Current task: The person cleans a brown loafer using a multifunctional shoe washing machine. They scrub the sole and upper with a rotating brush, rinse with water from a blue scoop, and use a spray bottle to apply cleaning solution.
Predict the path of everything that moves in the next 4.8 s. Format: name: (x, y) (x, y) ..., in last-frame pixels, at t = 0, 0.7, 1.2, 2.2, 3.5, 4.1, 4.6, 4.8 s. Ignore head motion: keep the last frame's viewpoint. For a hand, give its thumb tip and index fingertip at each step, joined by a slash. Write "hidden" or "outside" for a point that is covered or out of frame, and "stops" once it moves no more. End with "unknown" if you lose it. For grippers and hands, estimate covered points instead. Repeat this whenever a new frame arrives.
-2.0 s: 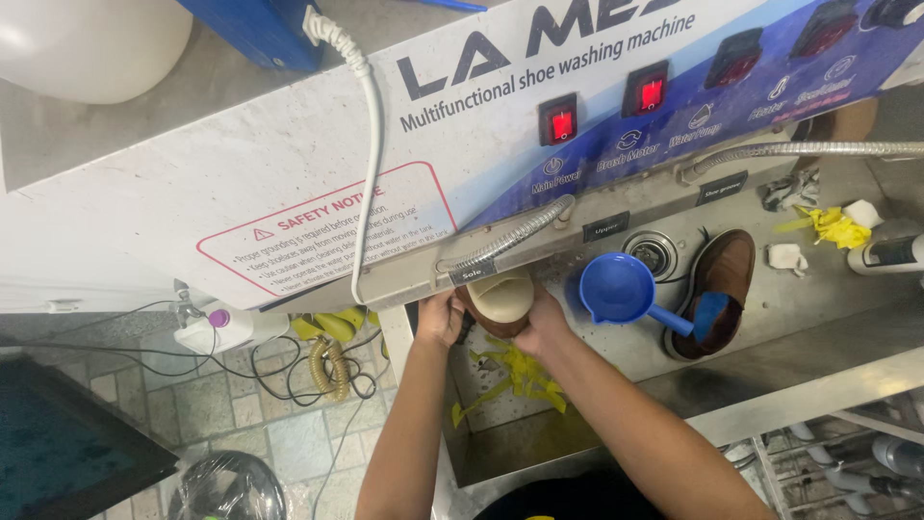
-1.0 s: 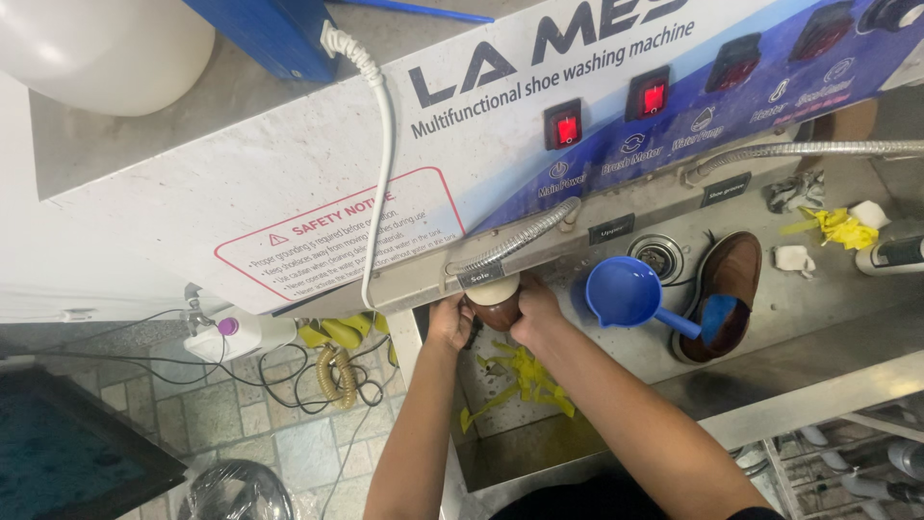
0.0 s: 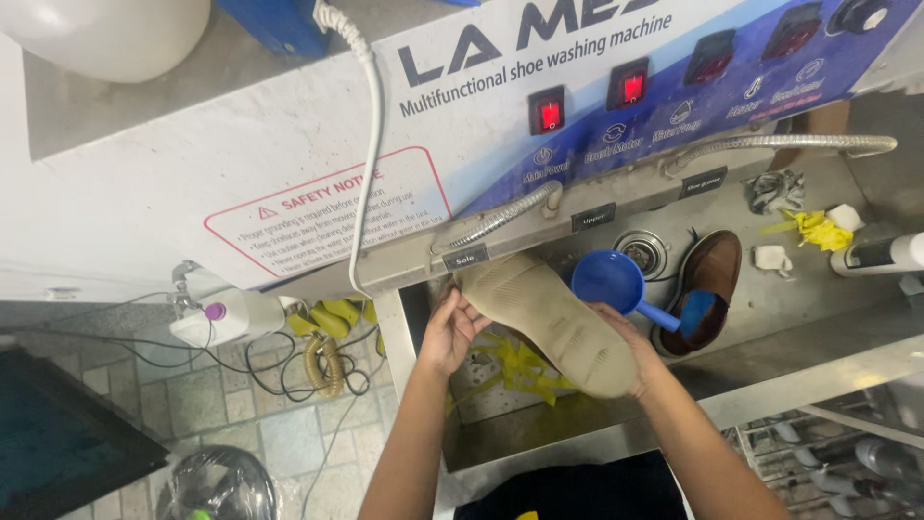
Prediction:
brown loafer with cream sole: (552, 324) (547, 306) (515, 280) (521, 282) (538, 280) (539, 280) (543, 295) (541, 294)
left hand: (455, 289)/(472, 270) (476, 330)/(453, 299) (447, 279)/(430, 260) (460, 276)/(437, 265) (479, 277)/(438, 257) (486, 276)/(463, 258) (490, 321)/(462, 291) (509, 317)/(475, 286)
right hand: (599, 312)/(580, 308) (634, 307)/(615, 268) (562, 249)/(561, 242) (574, 249)/(572, 240) (599, 265)/(580, 252) (598, 262)/(581, 258) (623, 309)/(604, 265) (609, 281)/(586, 277)

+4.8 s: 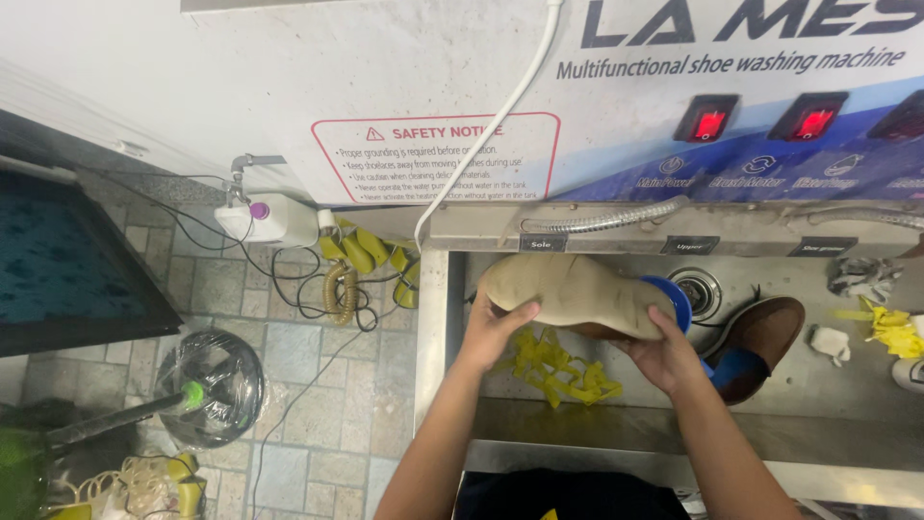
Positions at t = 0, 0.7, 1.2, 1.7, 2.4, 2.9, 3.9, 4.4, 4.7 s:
brown loafer with cream sole: (576, 296) (587, 296) (553, 296) (479, 293) (458, 275) (468, 274) (500, 322) (532, 300) (521, 301)
blue plastic water scoop: (667, 305) (667, 305) (667, 305) (667, 305) (667, 305) (667, 305) (650, 310) (641, 300) (599, 295)
left hand: (538, 308)/(513, 265) (557, 262)/(538, 239) (509, 296)/(480, 271) (400, 307)/(392, 294) (388, 258)/(385, 261) (395, 272)/(391, 258) (437, 315)/(439, 296) (496, 299)/(488, 281) (506, 304)/(494, 283)
right hand: (651, 307)/(626, 293) (638, 296)/(610, 306) (626, 302)/(607, 290) (534, 296)/(535, 259) (520, 256)/(539, 230) (526, 274)/(536, 247) (655, 330)/(656, 355) (651, 331)/(666, 344) (606, 327)/(631, 335)

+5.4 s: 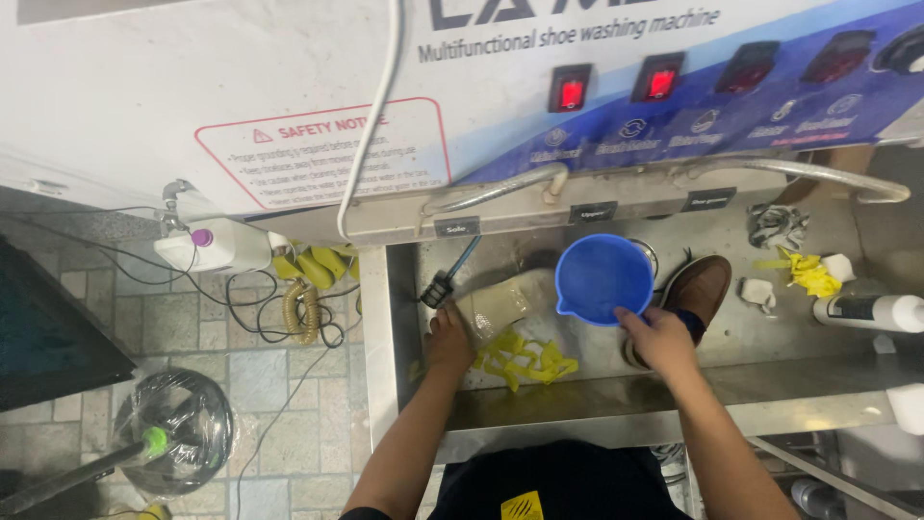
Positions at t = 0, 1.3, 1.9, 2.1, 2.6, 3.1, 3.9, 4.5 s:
brown loafer with cream sole: (505, 305) (521, 316) stops
brown loafer with cream sole: (692, 300) (692, 300) (697, 314) (686, 317) (690, 308) (637, 317) (593, 323) (473, 327)
blue plastic water scoop: (603, 280) (811, 300) (860, 313) (873, 314) (882, 291) (820, 299) (726, 272) (684, 330)
left hand: (472, 346)/(446, 298) (540, 293)/(524, 286) (679, 361)/(666, 346) (687, 357)/(681, 357) (670, 296)/(666, 302) (618, 294)/(632, 305) (559, 313)/(579, 319) (444, 350)/(470, 331)
right hand: (619, 310)/(627, 323) (821, 338)/(824, 361) (862, 351)/(861, 370) (871, 354)/(874, 378) (859, 335)/(864, 336) (789, 347)/(802, 346) (738, 294)/(729, 310) (693, 320)/(710, 306)

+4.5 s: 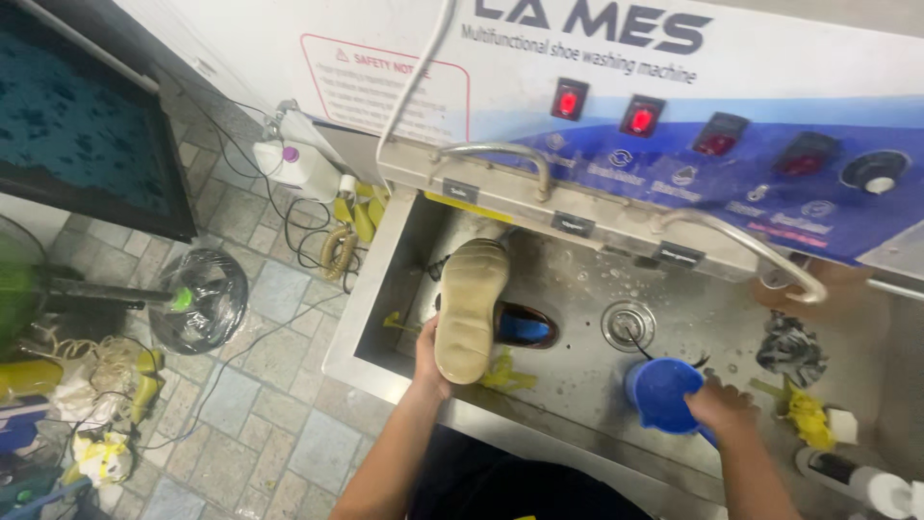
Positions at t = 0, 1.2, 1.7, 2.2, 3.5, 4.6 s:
brown loafer with cream sole: (517, 326) (517, 326) (517, 326) (517, 326) (542, 345) (505, 299)
brown loafer with cream sole: (471, 308) (458, 245) (453, 256) (451, 276) (456, 292) (453, 293)
blue plastic water scoop: (668, 396) (649, 360) stops
left hand: (439, 316)/(467, 311) (458, 194)/(489, 211) (457, 192)/(491, 208) (432, 212)/(477, 225) (456, 248)/(470, 252) (459, 256)/(472, 238)
right hand: (684, 393)/(709, 389) (465, 249)/(484, 238) (458, 271)/(479, 251) (460, 333)/(491, 293) (553, 382)/(579, 378) (460, 307)/(498, 279)

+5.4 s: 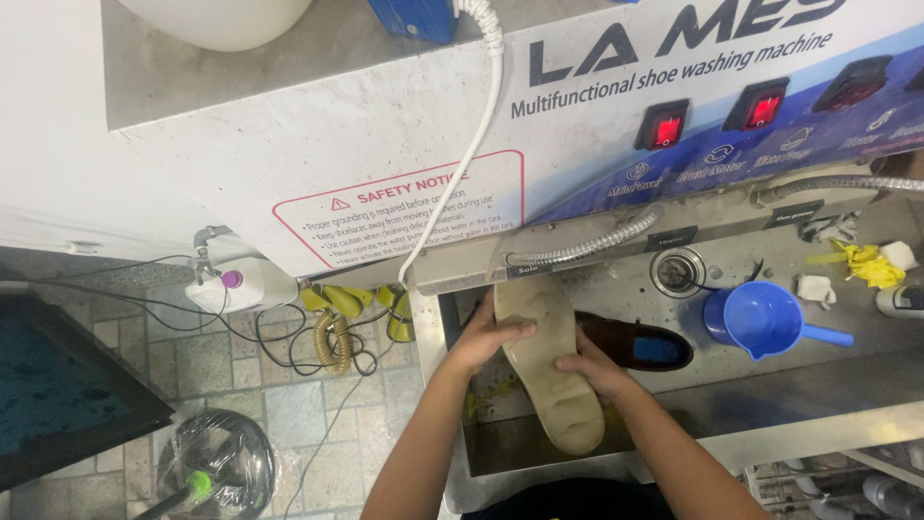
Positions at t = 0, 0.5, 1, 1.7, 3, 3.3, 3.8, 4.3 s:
brown loafer with cream sole: (547, 357) (543, 345) (543, 342) (523, 331) (533, 331) (512, 334) (521, 320) (537, 335)
left hand: (529, 328)/(505, 282) (523, 310)/(500, 270) (522, 312)/(494, 273) (495, 318)/(486, 276) (499, 377)/(497, 344) (513, 373)/(487, 344) (498, 300)/(499, 274) (520, 344)/(502, 289)
right hand: (557, 360)/(551, 325) (551, 323)/(535, 313) (549, 323)/(532, 319) (524, 329)/(530, 279) (605, 300)/(563, 289) (524, 334)/(533, 284) (535, 288)/(515, 286) (557, 327)/(541, 279)

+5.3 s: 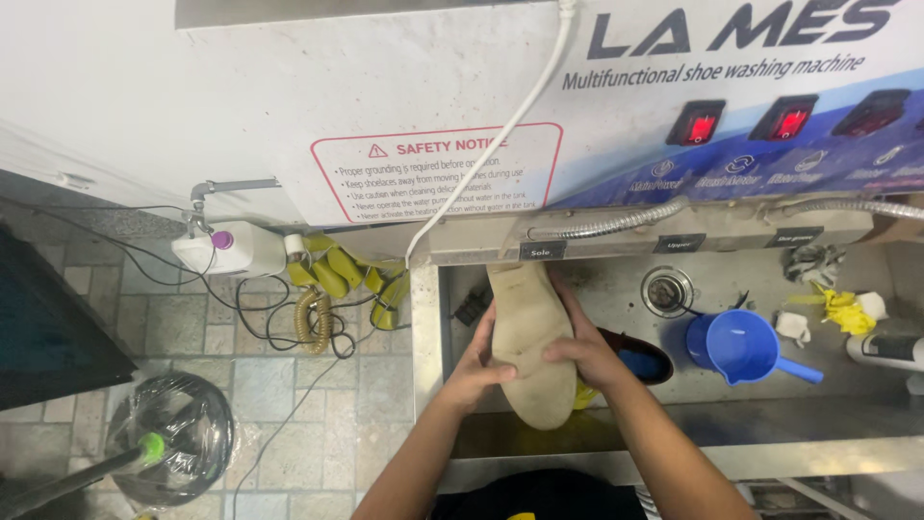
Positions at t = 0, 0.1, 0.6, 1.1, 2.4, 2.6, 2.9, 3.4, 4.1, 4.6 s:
brown loafer with cream sole: (531, 342) (544, 352) (544, 333) (538, 353) (572, 300) (575, 293) (578, 287) (573, 293) (551, 285) (559, 285)
left hand: (514, 370)/(503, 299) (517, 361)/(501, 298) (525, 286)/(509, 265) (524, 324)/(497, 276) (533, 299)/(510, 271) (527, 278)/(507, 264) (526, 274)/(509, 253) (517, 297)/(502, 269) (499, 285)/(490, 268) (495, 286)/(490, 265)
right hand: (551, 354)/(548, 274) (568, 367)/(557, 286) (568, 332)/(550, 289) (571, 373)/(552, 287) (645, 311)/(605, 302) (645, 288)/(617, 282) (643, 281)/(621, 277) (637, 307)/(620, 289) (622, 286)/(607, 279) (628, 285)/(612, 278)

